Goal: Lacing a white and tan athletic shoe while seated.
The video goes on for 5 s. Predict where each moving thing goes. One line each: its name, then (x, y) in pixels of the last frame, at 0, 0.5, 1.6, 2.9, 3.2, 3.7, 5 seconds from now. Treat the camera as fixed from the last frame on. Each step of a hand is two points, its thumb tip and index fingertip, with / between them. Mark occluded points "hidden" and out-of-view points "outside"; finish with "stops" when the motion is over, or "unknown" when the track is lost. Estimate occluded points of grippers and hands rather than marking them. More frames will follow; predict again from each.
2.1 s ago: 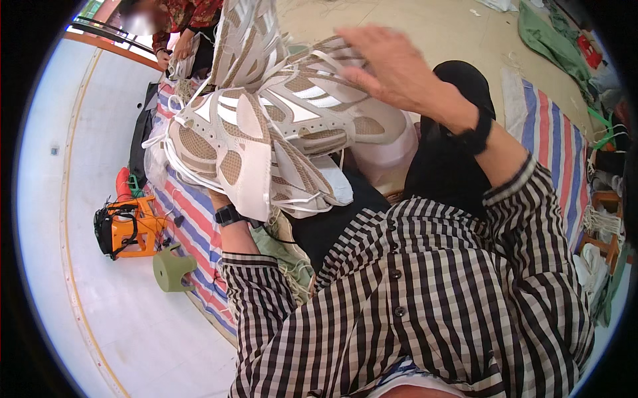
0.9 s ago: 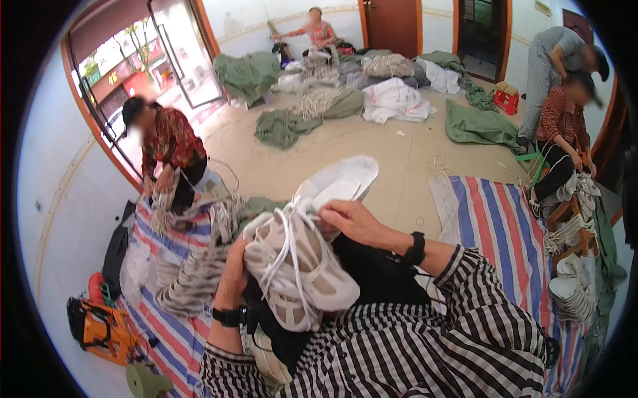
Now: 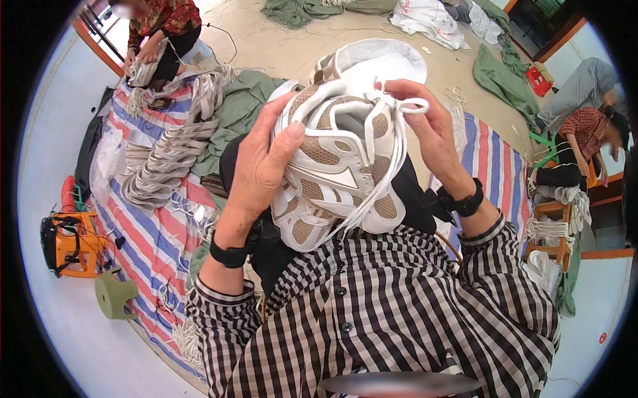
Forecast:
stack of white and tan shoe uppers with laces: (337, 159) (335, 158) (315, 144) (303, 154) (312, 155) (309, 147) (298, 144)
left hand: (294, 124)/(295, 101) (281, 199)/(259, 152) (299, 202)/(268, 166) (214, 232)/(212, 215) (281, 156)/(272, 141) (273, 149)/(262, 143) (199, 98)/(226, 81)
right hand: (403, 102)/(385, 87) (412, 117)/(409, 96) (363, 210)/(363, 178) (301, 243)/(296, 230) (293, 243)/(288, 228) (295, 237)/(287, 219) (296, 193)/(292, 188)

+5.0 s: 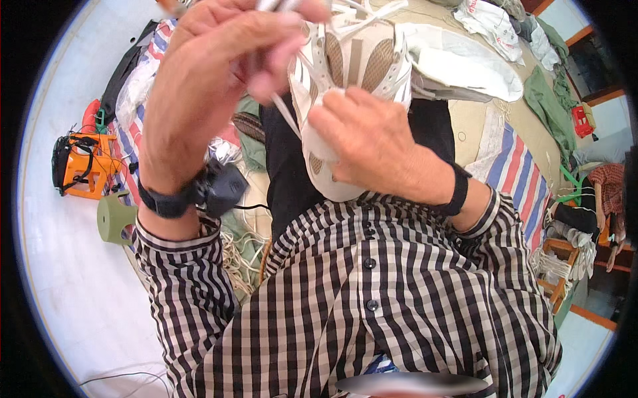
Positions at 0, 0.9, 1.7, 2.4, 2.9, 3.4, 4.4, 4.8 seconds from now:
stack of white and tan shoe uppers with laces: (351, 80) (346, 104) (346, 108) (326, 128) (335, 125) (340, 118) (342, 104) (318, 112)
left hand: (262, 7)/(291, 2) outside (323, 37)/(334, 24) (295, 58)/(302, 42) (301, 57)/(317, 43) (310, 54)/(319, 50) (309, 41)/(320, 35) (285, 49)/(293, 50)
right hand: (333, 133)/(332, 126) (345, 205)/(338, 191) (319, 226)/(326, 214) (388, 149)/(386, 143) (391, 73)/(363, 73) (383, 44)/(359, 53) (358, 30)/(340, 35) (329, 33)/(324, 42)

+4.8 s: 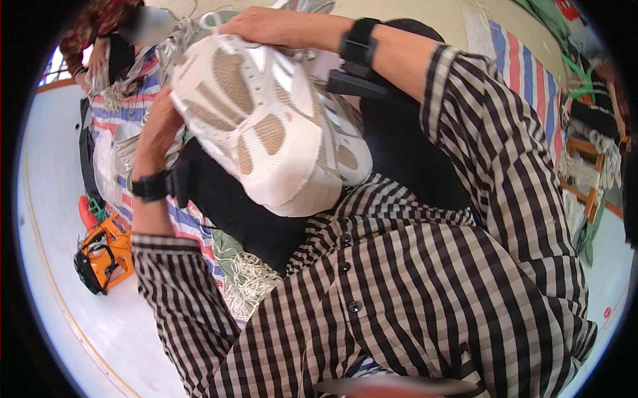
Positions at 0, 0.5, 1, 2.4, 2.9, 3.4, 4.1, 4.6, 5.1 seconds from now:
stack of white and tan shoe uppers with laces: (261, 124) (274, 122) (252, 144) (303, 108) (296, 113) (302, 121) (293, 122) (301, 120) (300, 119)
left hand: (185, 83)/(197, 72) (199, 100)/(212, 83) (170, 170)/(174, 134) (237, 111)/(241, 66) (240, 115)/(243, 71) (260, 126)/(250, 75) (249, 137)/(250, 81) (248, 134)/(250, 76) (253, 99)/(257, 55)
right hand: (215, 37)/(221, 45) (226, 56)/(232, 68) (188, 93)/(203, 97) (378, 159)/(378, 150) (268, 38)/(266, 34) (269, 63)/(270, 59) (302, 8)/(293, 4) (309, 50)/(298, 49) (298, 50)/(286, 43)

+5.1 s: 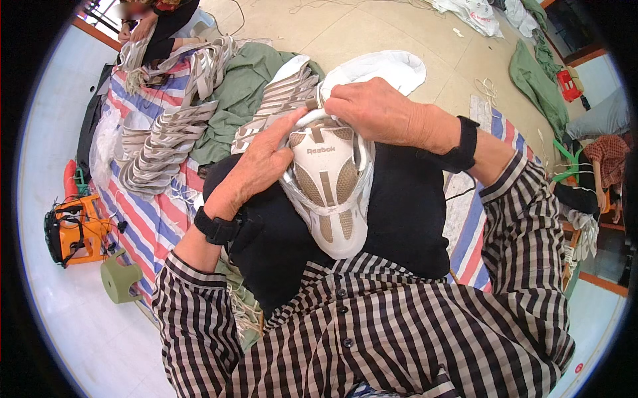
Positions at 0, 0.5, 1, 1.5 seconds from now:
left hand: (292, 148)/(306, 108) (289, 152)/(300, 114) (287, 170)/(287, 123) (297, 142)/(284, 120)
right hand: (345, 118)/(338, 109) (316, 110)/(309, 104) (343, 128)/(337, 113) (340, 143)/(342, 122)

